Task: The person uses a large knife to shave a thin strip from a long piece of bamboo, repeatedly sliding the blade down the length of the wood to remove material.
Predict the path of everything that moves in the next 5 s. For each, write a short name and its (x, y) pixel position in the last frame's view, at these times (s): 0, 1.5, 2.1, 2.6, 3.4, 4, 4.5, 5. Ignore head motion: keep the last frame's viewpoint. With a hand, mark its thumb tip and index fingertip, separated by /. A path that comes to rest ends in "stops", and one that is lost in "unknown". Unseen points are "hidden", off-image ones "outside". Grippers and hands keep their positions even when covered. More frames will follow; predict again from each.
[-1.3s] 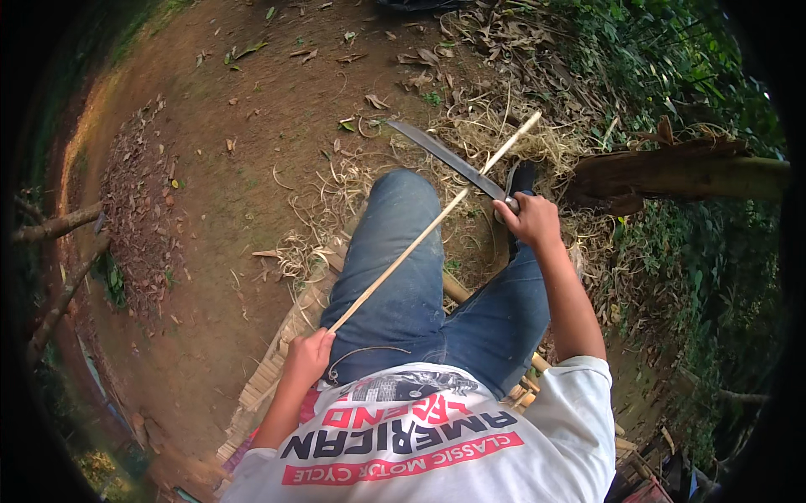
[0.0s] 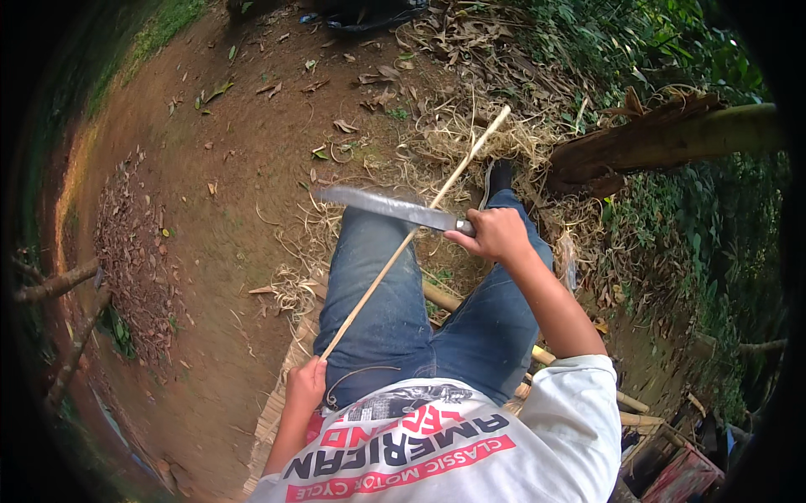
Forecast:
large steel knife: (401, 210) (532, 137) (505, 146) (466, 220) (585, 156) (359, 259) (351, 264) (379, 245)
long thin bamboo strip: (413, 234) (428, 229) (418, 224) (424, 230) (434, 214) (423, 223) (412, 231) (414, 234)
left hand: (324, 361)/(320, 370) (325, 349)/(322, 356) (325, 349)/(320, 357) (323, 348)/(320, 358) (325, 341)/(321, 350) stops
right hand: (454, 230)/(483, 225) (543, 182)/(560, 199) (531, 205)/(552, 214) (519, 238)/(546, 236) (600, 215)/(614, 231) (409, 295)/(434, 291) (406, 288)/(438, 280) (431, 271)/(465, 264)

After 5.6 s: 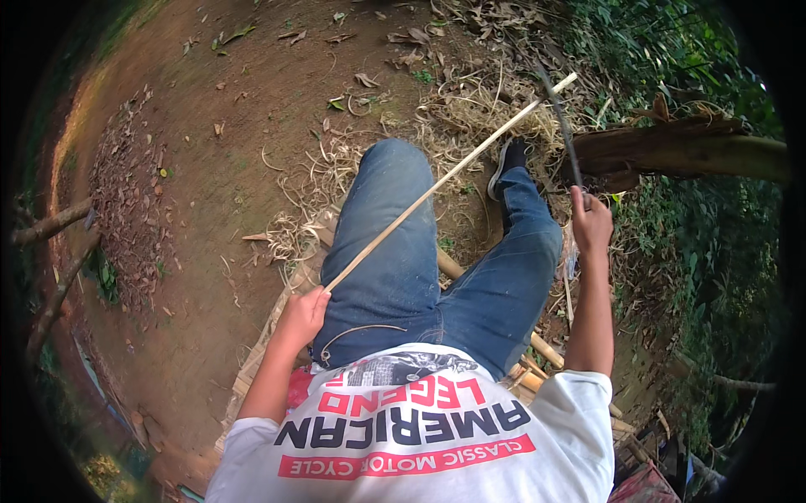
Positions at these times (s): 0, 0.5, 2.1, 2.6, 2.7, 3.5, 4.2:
large steel knife: (567, 136) (443, 139) (542, 120) (485, 125) (513, 129) (535, 112) (524, 190)
long thin bamboo strip: (441, 182) (424, 188) (436, 200) (429, 191) (432, 192) (435, 193) (439, 168)
left hand: (327, 294)/(322, 301) (321, 299)/(315, 307) (324, 301)/(317, 308) (320, 299)/(312, 307) (321, 298)/(313, 306) (320, 297)/(312, 306) (320, 285)/(310, 288)
right hand: (566, 189)/(571, 205) (479, 184)/(495, 197) (538, 140)/(553, 160) (506, 155)/(516, 176) (511, 153)/(521, 175) (549, 148)/(559, 160) (519, 215)/(498, 239)

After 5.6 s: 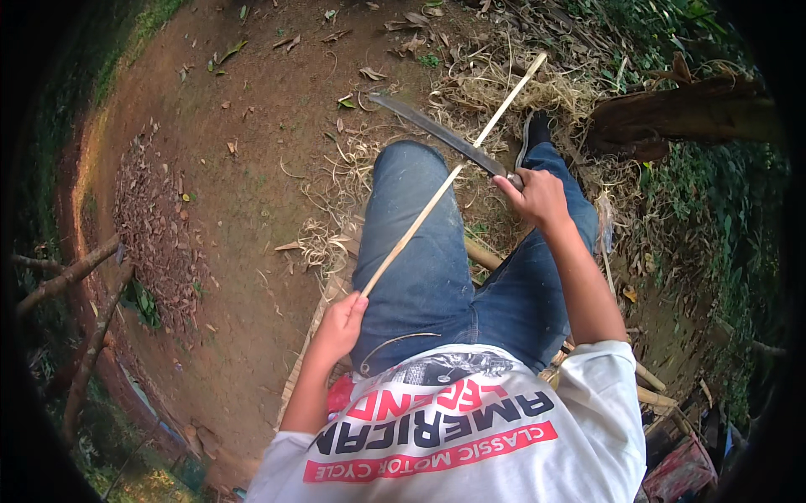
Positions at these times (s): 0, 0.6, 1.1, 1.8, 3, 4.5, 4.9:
large steel knife: (450, 138) (452, 120) (388, 172) (453, 101) (445, 110) (474, 69) (530, 60)
long thin bamboo strip: (450, 180) (447, 179) (446, 170) (447, 169) (448, 166) (448, 157) (456, 150)
right hand: (489, 181)/(515, 193) (488, 170)/(512, 178) (455, 193)/(483, 189) (508, 138)/(528, 144) (501, 142)/(521, 156) (524, 118)/(541, 129) (566, 106)/(586, 123)

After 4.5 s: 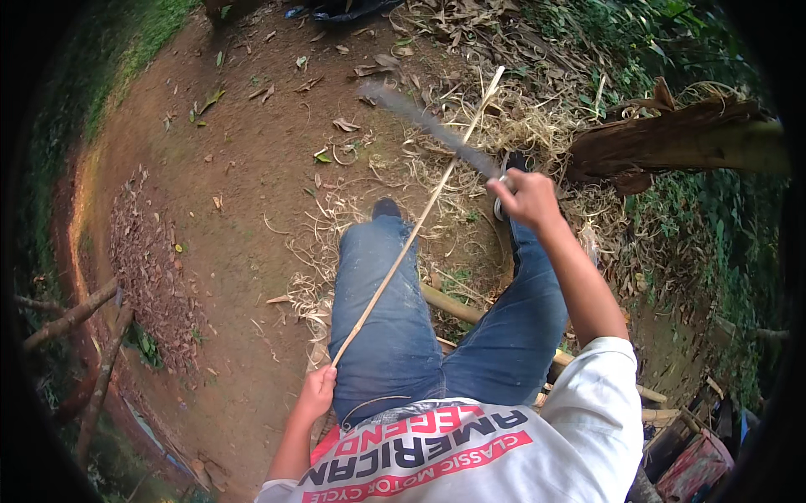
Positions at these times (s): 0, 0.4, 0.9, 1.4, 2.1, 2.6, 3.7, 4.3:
large steel knife: (438, 131) (498, 113) (592, 202) (539, 237) (539, 284) (526, 310) (520, 296) (581, 245)
long thin bamboo strip: (419, 223) (426, 216) (416, 213) (405, 219) (418, 294) (428, 288) (69, 195) (234, 192)
left hand: (333, 369)/(332, 386) (336, 364)/(336, 378) (333, 357)/(333, 372) (329, 351)/(331, 365) (348, 356)/(345, 355) (353, 342)/(339, 354) (67, 191)/(98, 200) (348, 217)/(388, 220)
right hand: (492, 181)/(512, 187) (537, 163)/(561, 175) (587, 235)/(593, 244) (524, 302)/(539, 294) (517, 349)/(533, 350) (518, 350)/(514, 349) (490, 358)/(505, 353) (513, 343)/(543, 307)

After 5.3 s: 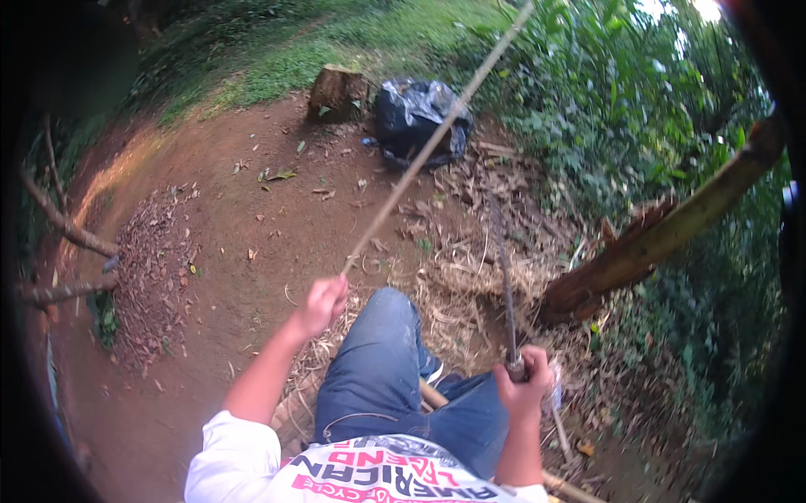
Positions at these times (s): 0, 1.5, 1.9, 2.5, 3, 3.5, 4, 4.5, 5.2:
large steel knife: (508, 296) (379, 328) (476, 270) (549, 263) (437, 291) (388, 330) (432, 323) (451, 303) (464, 279)
long thin bamboo strip: (435, 141) (403, 338) (409, 342) (406, 331) (411, 332) (403, 338) (405, 342) (403, 340) (410, 332)
left hand: (338, 281)/(331, 307) (310, 420)/(304, 429) (306, 417)/(302, 423) (297, 419)/(294, 426) (303, 415)/(294, 423) (306, 420)/(296, 428) (311, 418)/(299, 426) stops
right hand: (492, 363)/(515, 351) (418, 352)/(442, 352) (492, 303)/(512, 315) (543, 291)/(549, 307) (450, 344)/(463, 347) (419, 359)/(446, 363) (459, 350)/(484, 353) (471, 335)/(491, 340) (477, 320)/(496, 330)

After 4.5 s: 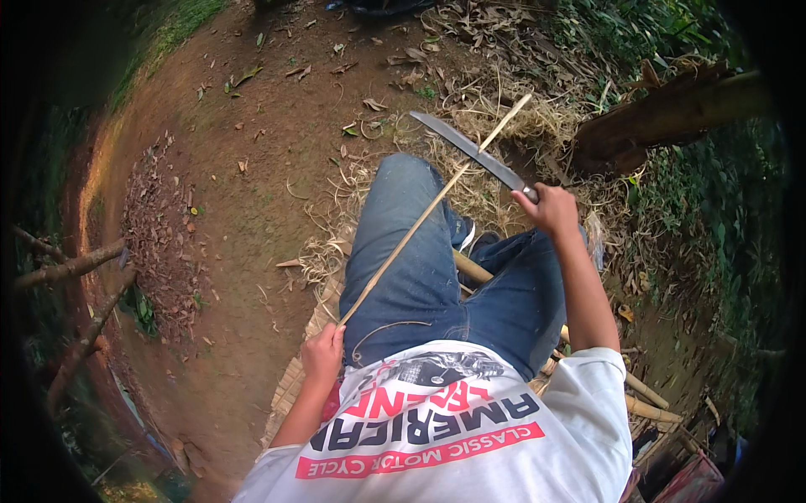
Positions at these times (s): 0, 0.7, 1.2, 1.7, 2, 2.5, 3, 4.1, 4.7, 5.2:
large steel knife: (480, 156) (493, 125) (525, 117) (564, 114) (515, 126) (640, 142) (389, 197) (521, 117) (419, 161) (492, 93)
long thin bamboo strip: (429, 210) (436, 197) (440, 198) (445, 203) (442, 190) (429, 178) (422, 179) (432, 178) (420, 180) (427, 183)
left hand: (340, 328)/(333, 339) (342, 326)/(335, 337) (339, 321)/(330, 331) (339, 318)/(332, 323) (339, 317)/(333, 321) (339, 320)/(339, 328) (336, 311)/(335, 331) (339, 307)/(338, 327) (333, 302)/(325, 325) (330, 292)/(318, 314)
right hand: (511, 195)/(535, 200) (517, 177)/(540, 188) (539, 171)/(563, 182) (576, 154)/(598, 174) (541, 184)/(566, 192) (625, 197)/(634, 213) (433, 251)/(459, 245) (533, 171)/(545, 189) (463, 196)/(491, 193) (491, 160)/(504, 165)

